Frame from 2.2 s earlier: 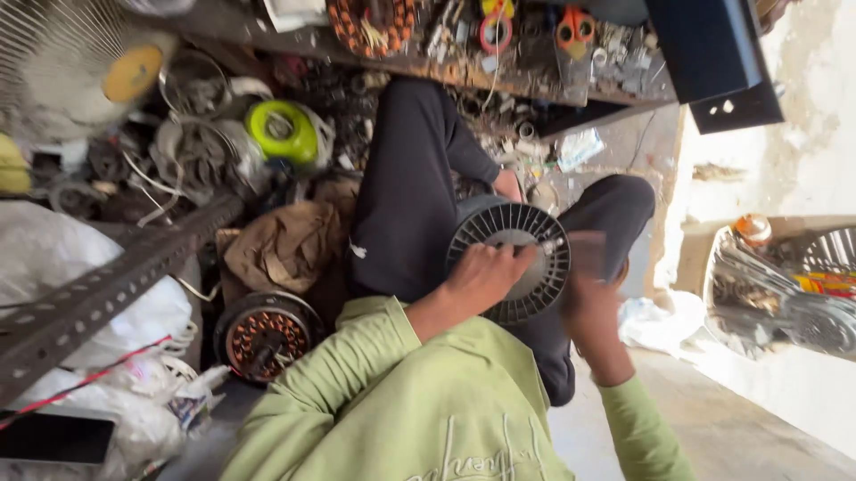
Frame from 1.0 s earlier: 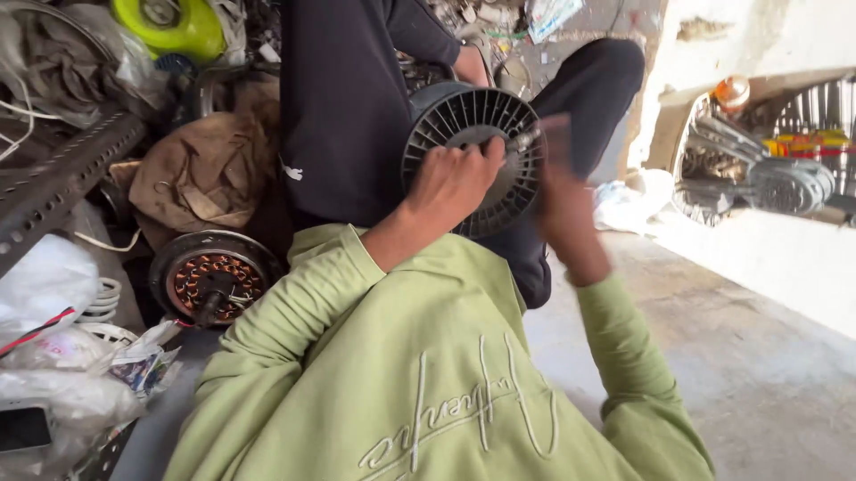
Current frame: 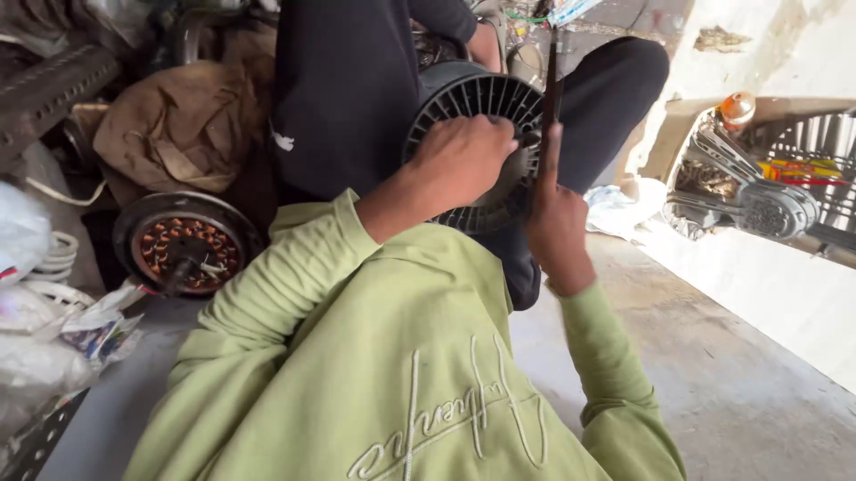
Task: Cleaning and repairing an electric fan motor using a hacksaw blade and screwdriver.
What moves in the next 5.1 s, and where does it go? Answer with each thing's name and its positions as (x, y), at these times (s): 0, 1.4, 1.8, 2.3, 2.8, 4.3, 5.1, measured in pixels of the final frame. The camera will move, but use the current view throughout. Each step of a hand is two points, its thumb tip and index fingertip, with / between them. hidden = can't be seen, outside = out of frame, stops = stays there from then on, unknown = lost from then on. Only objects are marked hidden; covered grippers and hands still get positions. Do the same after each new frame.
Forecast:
orange and yellow hacksaw blade: (551, 94) (555, 124) (551, 155) (637, 143) (637, 149) (541, 134) (523, 144)
steel motor shaft: (511, 142) (548, 235) (576, 286) (569, 291) (581, 296) (502, 175) (461, 158)
left hand: (514, 142)/(497, 146) (529, 253)/(517, 228) (549, 303)/(540, 275) (554, 316)/(571, 288) (557, 307)/(574, 304) (485, 190)/(490, 181) (455, 170)/(437, 156)
right hand: (553, 191)/(561, 145) (557, 193)/(593, 137) (557, 197)/(570, 163) (587, 291)/(609, 268) (601, 307)/(612, 280) (522, 219)/(548, 184) (532, 199)/(549, 183)

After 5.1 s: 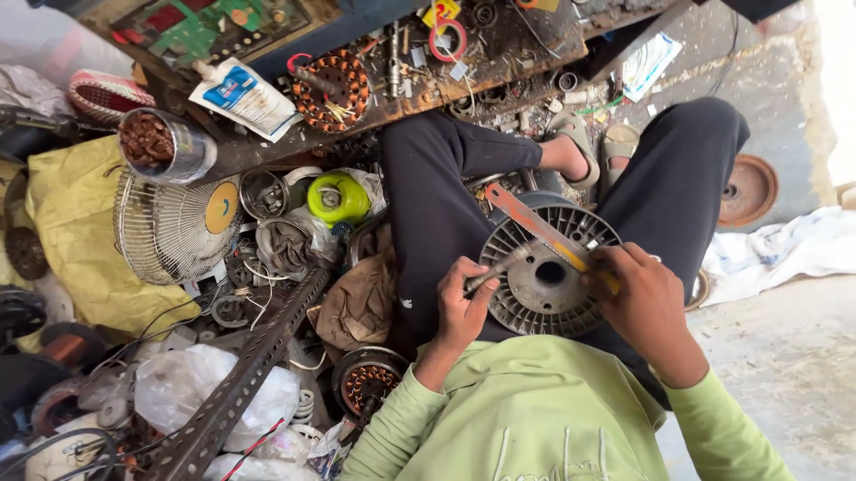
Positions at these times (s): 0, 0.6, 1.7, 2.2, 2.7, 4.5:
orange and yellow hacksaw blade: (548, 237) (548, 42) (606, 41) stops
steel motor shaft: (499, 267) (510, 274) (484, 261) (497, 269) (526, 280) hidden
left hand: (495, 278)/(479, 273) (509, 289)/(494, 281) (483, 274)/(471, 265) (506, 271)/(488, 262) (529, 286)/(512, 277) unknown
right hand: (587, 277)/(598, 257) (575, 73)/(581, 57) (673, 267)/(677, 265) (682, 270)/(681, 270) unknown

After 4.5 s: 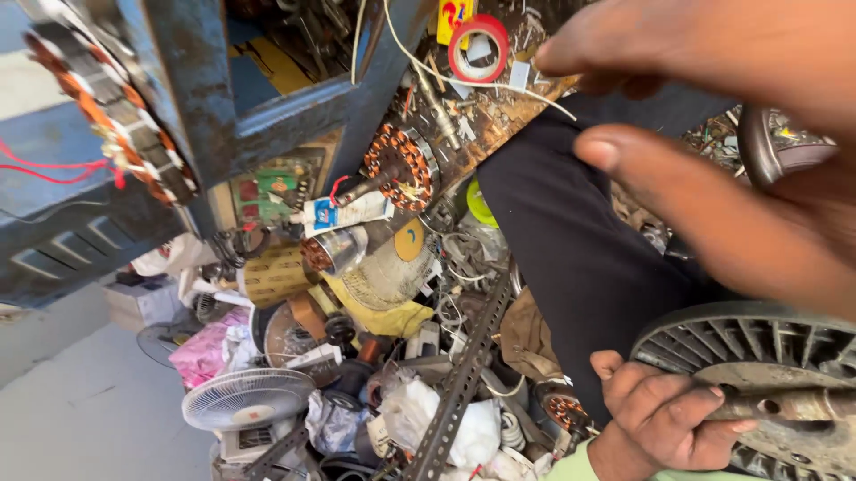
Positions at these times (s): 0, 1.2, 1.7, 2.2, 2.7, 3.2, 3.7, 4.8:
steel motor shaft: hidden (720, 434) (724, 415) (720, 373) (698, 360) (688, 355) (778, 339) outside

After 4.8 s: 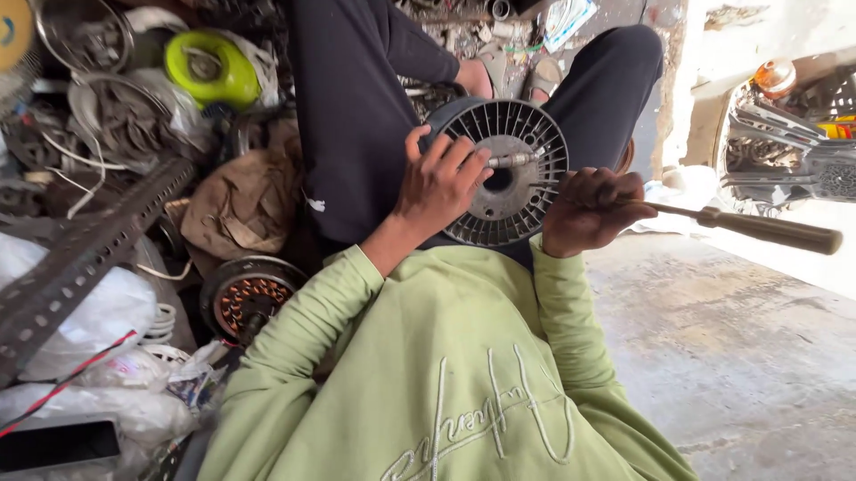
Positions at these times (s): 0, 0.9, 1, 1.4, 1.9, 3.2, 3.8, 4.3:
long screwdriver: (709, 216) (660, 206) (671, 211) (674, 195) (655, 197) (689, 237) (685, 228) (681, 235)
left hand: (487, 173)/(483, 155) (497, 167)/(487, 149) (497, 169)/(486, 155) (502, 167)/(493, 148) (505, 167)/(498, 145) (482, 186)/(485, 166) (474, 175)/(487, 162) (470, 173)/(480, 170)
right hand: (652, 215)/(605, 200) (603, 199)/(589, 189) (606, 204)/(592, 196) (614, 202)/(599, 191) (620, 199)/(590, 193) (633, 217)/(606, 205) (617, 207)/(592, 195) (632, 223)/(619, 198)

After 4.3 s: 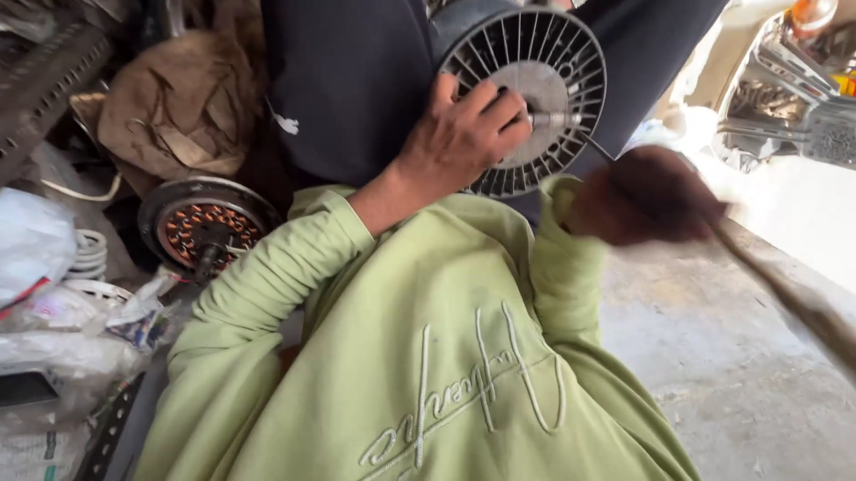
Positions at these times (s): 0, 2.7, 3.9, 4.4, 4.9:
steel motor shaft: (532, 120) (566, 168) (553, 81) (556, 56) (548, 54)
long screwdriver: (729, 243) hidden (814, 151) (800, 151) (796, 124)
left hand: (501, 128)/(515, 126) (527, 184)/(551, 169) (535, 91)/(539, 67) (536, 68)/(545, 50) (523, 70)/(531, 54)

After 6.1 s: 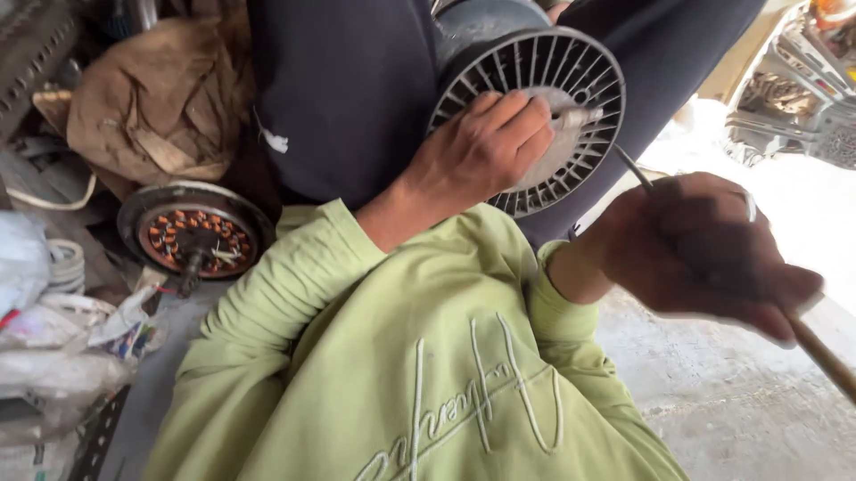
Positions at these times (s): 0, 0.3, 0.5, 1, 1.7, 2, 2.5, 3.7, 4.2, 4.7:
steel motor shaft: (556, 120) (555, 112) (552, 106) (554, 108) (556, 110) (555, 115) (558, 116) (559, 95) (559, 107) (569, 111)
long screwdriver: (796, 327) (742, 221) (781, 255) (755, 195) (781, 178) (805, 164) (817, 184) (815, 171) outside (822, 174)
left hand: (529, 131)/(528, 130) (533, 127)/(529, 123) (527, 124)/(527, 119) (534, 143)/(547, 130) (531, 129)/(531, 123) (529, 133)/(524, 129) (532, 129)/(530, 124) (530, 122)/(537, 109) (541, 123)/(540, 114) (539, 120)/(544, 117)
right hand: (707, 236)/(718, 209) (711, 227)/(709, 187) (750, 257)/(781, 234) (745, 223)/(736, 187) (743, 200)/(732, 178) (755, 178)/(786, 159) (750, 181)/(773, 168) (801, 196)/(841, 198) (748, 149)/(783, 129) (840, 195)/(755, 165)

